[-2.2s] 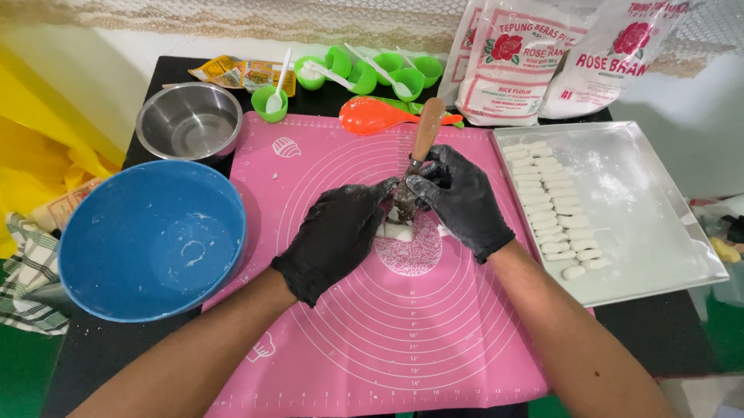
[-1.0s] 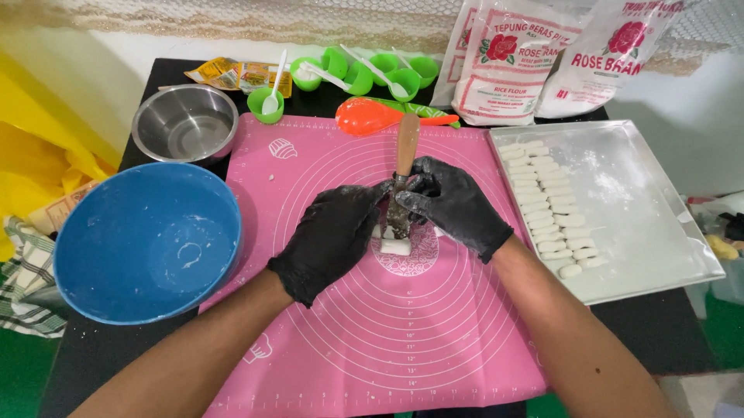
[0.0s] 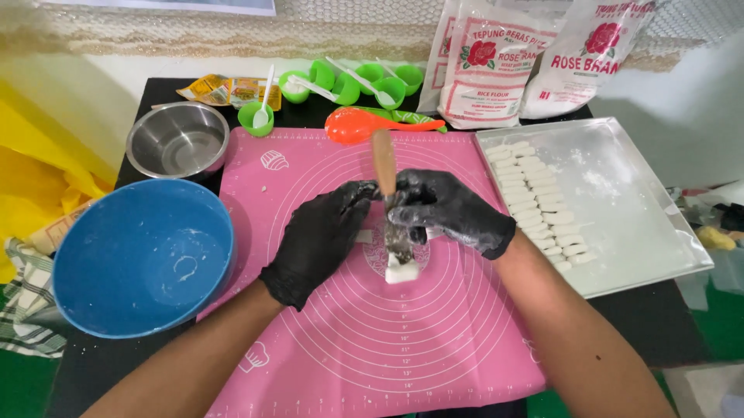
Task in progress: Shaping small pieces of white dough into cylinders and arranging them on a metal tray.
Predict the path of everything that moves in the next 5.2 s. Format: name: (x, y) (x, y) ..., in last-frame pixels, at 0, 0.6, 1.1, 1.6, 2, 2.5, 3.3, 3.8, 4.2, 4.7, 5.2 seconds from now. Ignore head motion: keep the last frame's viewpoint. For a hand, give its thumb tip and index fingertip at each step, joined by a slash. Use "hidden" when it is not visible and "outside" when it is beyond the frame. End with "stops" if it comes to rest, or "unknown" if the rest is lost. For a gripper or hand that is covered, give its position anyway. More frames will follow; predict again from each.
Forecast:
wooden-handled metal scraper: (389, 200) (423, 154) (399, 189) (393, 201) (413, 173) (440, 153) (457, 158) stops
small white dough piece: (402, 274) (377, 209) (372, 199) (365, 195) (371, 199) (372, 198) (366, 181) (372, 185) (377, 184) (381, 186) (384, 191)
left hand: (369, 208)/(368, 188) (363, 195)/(379, 203) (354, 191)/(377, 198) (350, 193)/(367, 195) (352, 193)/(374, 197) (353, 194)/(375, 195) (347, 189)/(363, 178) (351, 188)/(366, 180) (353, 192)/(380, 182) (344, 192)/(382, 180) (344, 191)/(382, 185)
right hand: (393, 217)/(385, 194) (410, 169)/(421, 143) (395, 198)/(424, 171) (391, 216)/(401, 186) (410, 180)/(443, 160) (444, 167)/(450, 145) (371, 196)/(391, 156) (371, 194)/(393, 161) (377, 190)/(395, 167) (376, 192)/(383, 168) (369, 200)/(379, 172)

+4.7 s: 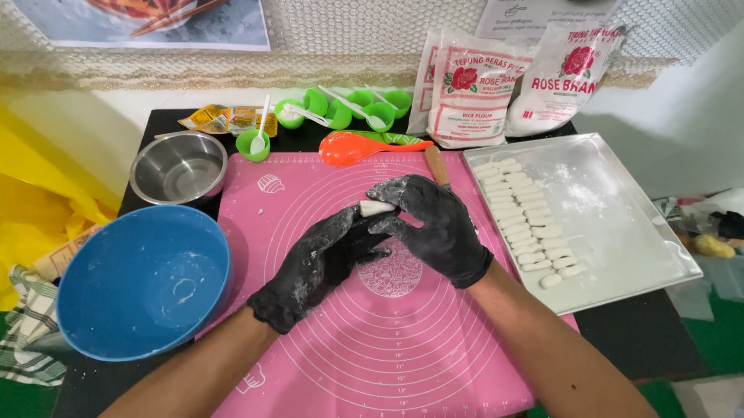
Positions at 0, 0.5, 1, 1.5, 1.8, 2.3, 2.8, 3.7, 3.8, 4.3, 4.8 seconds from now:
small white dough piece: (377, 208) (379, 213) (379, 217) (367, 206) (369, 207) (370, 206) (368, 205) (363, 201) stops
left hand: (341, 215)/(378, 202) (341, 214)/(377, 207) (346, 214)/(379, 208) (331, 201)/(371, 195) (335, 207)/(374, 198) (344, 216)/(375, 201) (324, 205)/(365, 196) (325, 207)/(361, 190) (323, 205)/(359, 191) (328, 206)/(362, 194) (329, 209)/(362, 196)
right hand: (372, 214)/(377, 192) (365, 222)/(374, 195) (364, 228)/(371, 199) (365, 218)/(376, 185) (380, 212)/(389, 191) (384, 208)/(390, 189) (374, 210)/(381, 190) (372, 209)/(381, 183) (372, 204)/(381, 183) (379, 205)/(383, 185) (370, 207)/(378, 183)

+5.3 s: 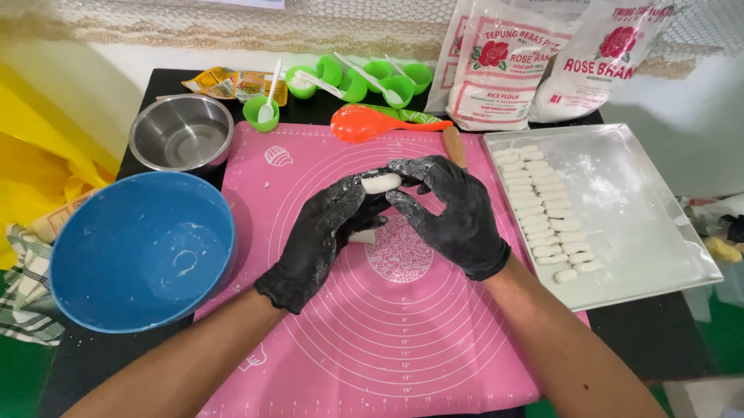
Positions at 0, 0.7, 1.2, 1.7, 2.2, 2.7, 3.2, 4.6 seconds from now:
left hand: (361, 191)/(376, 178) (359, 192)/(373, 180) (354, 189)/(380, 184) (365, 194)/(394, 190) (364, 195)/(386, 190) (359, 192)/(384, 184) (364, 200)/(399, 196) (352, 189)/(381, 186)
right hand: (392, 188)/(404, 167) (382, 191)/(395, 168) (372, 201)/(398, 165) (383, 196)/(393, 171) (384, 192)/(393, 166) (383, 190)/(391, 165) (380, 201)/(388, 175) (380, 192)/(389, 168)

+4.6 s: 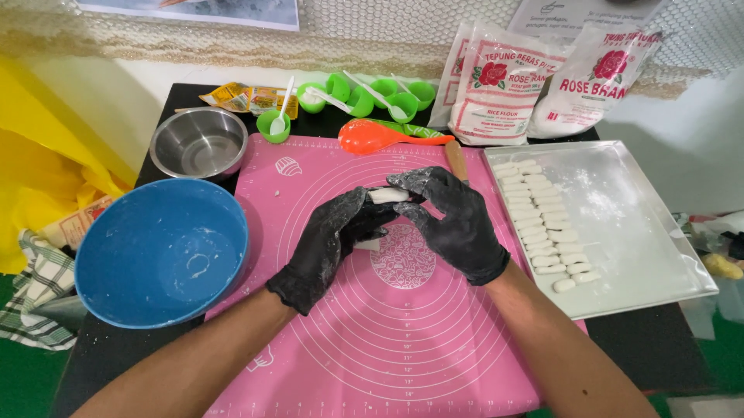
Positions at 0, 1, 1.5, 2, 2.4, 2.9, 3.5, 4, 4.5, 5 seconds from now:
small white dough piece: (388, 195) (389, 205) (394, 204) (391, 200) (387, 195) (391, 197) (412, 194) (493, 134) (559, 162) (553, 160)
left hand: (360, 197)/(387, 195) (362, 205)/(376, 199) (363, 196)/(395, 196) (361, 188)/(393, 195) (363, 189)/(382, 185) (367, 190)/(387, 186) (368, 203)/(384, 190) (375, 203)/(379, 181) (387, 216)/(389, 190) (387, 214)/(385, 187)
right hand: (386, 200)/(395, 177) (384, 209)/(396, 189) (384, 215)/(395, 189) (380, 208)/(399, 178) (390, 202)/(399, 180) (394, 204)/(401, 184) (399, 203)/(403, 181) (493, 145)/(493, 123) (561, 160)/(563, 147) (549, 163)/(552, 149)

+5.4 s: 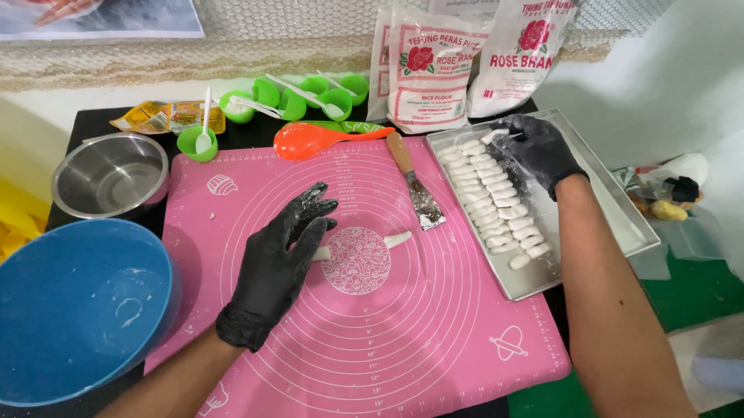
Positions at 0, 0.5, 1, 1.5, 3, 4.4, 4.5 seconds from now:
wooden-handled metal scraper: (412, 179) (412, 179) (412, 179) (412, 179) (397, 164) (337, 170) (329, 175)
left hand: (327, 224)/(324, 196) (326, 221)/(324, 196) (325, 218)/(323, 194) (325, 218)/(323, 194) (291, 201)/(288, 166) (284, 199)/(278, 163) (283, 198)/(279, 163)
right hand: (501, 142)/(503, 124) (508, 141)/(505, 123) (499, 143)/(496, 128) (503, 135)/(499, 126) (391, 172)/(386, 158) (334, 179)/(339, 161) (324, 185)/(330, 167)

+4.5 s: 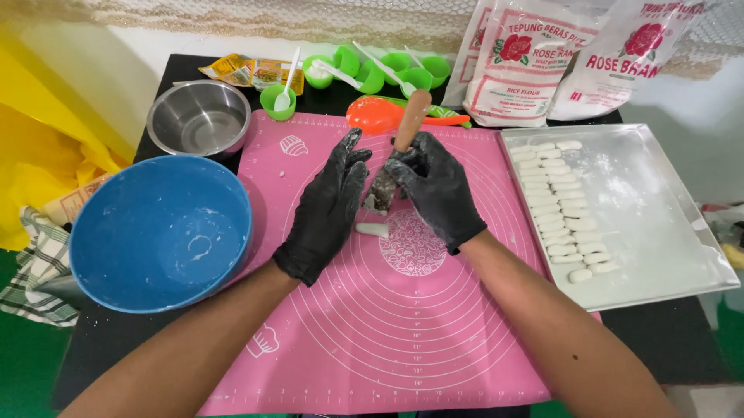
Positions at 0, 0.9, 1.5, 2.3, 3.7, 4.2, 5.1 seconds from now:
wooden-handled metal scraper: (399, 153) (393, 166) (393, 166) (390, 171) (379, 234) (427, 135) (421, 144)
small white dough piece: (372, 230) (372, 232) (372, 231) (372, 235) (411, 293) (399, 207) (397, 212)
left hand: (358, 167)/(359, 132) (357, 167)/(357, 133) (360, 169)/(361, 133) (360, 169)/(359, 134) (351, 172)/(352, 138) (383, 187)/(393, 185) (404, 195)/(406, 201)
right hand: (393, 162)/(401, 145) (382, 178)/(393, 160) (385, 176)/(396, 162) (381, 180)/(389, 168) (381, 241)/(370, 217) (418, 148)/(422, 133) (403, 155)/(412, 139)

